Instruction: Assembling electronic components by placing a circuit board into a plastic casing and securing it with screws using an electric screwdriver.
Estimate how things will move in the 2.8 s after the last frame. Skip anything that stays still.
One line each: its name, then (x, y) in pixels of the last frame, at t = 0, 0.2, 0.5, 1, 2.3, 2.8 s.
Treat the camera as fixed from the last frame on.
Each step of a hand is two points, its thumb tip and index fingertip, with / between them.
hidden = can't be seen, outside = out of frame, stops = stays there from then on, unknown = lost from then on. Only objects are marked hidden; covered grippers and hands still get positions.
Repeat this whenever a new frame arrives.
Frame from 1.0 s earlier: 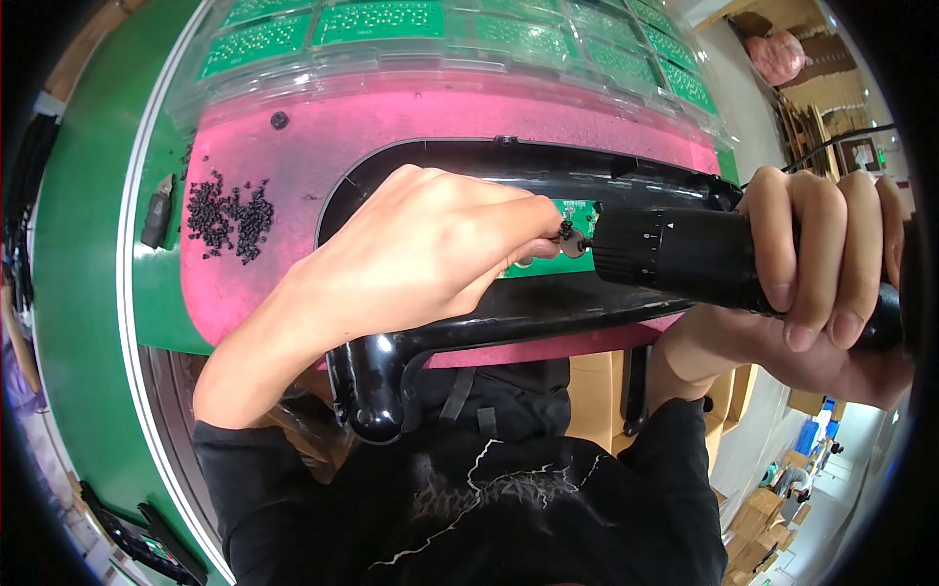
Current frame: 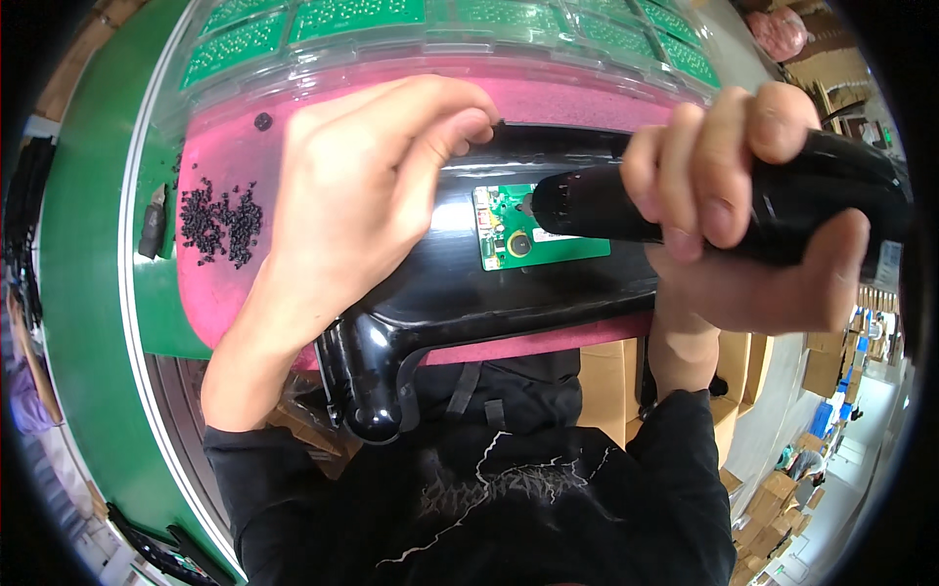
black electric screwdriver: (719, 201) (689, 189) (671, 136) (705, 214) (659, 253) (676, 282)
small black screw: (519, 207) (482, 213) hidden hidden hidden hidden
left hand: (464, 116)/(477, 116) (469, 129)/(465, 130) (464, 152)/(467, 148) (502, 215)/(496, 193) (487, 169)/(507, 144) (470, 205)/(508, 183)
right hand: (874, 306)/(799, 143) (836, 264)/(695, 117) (781, 151)/(599, 62) (888, 274)/(816, 154) (768, 357)/(612, 153) (796, 468)/(730, 249)

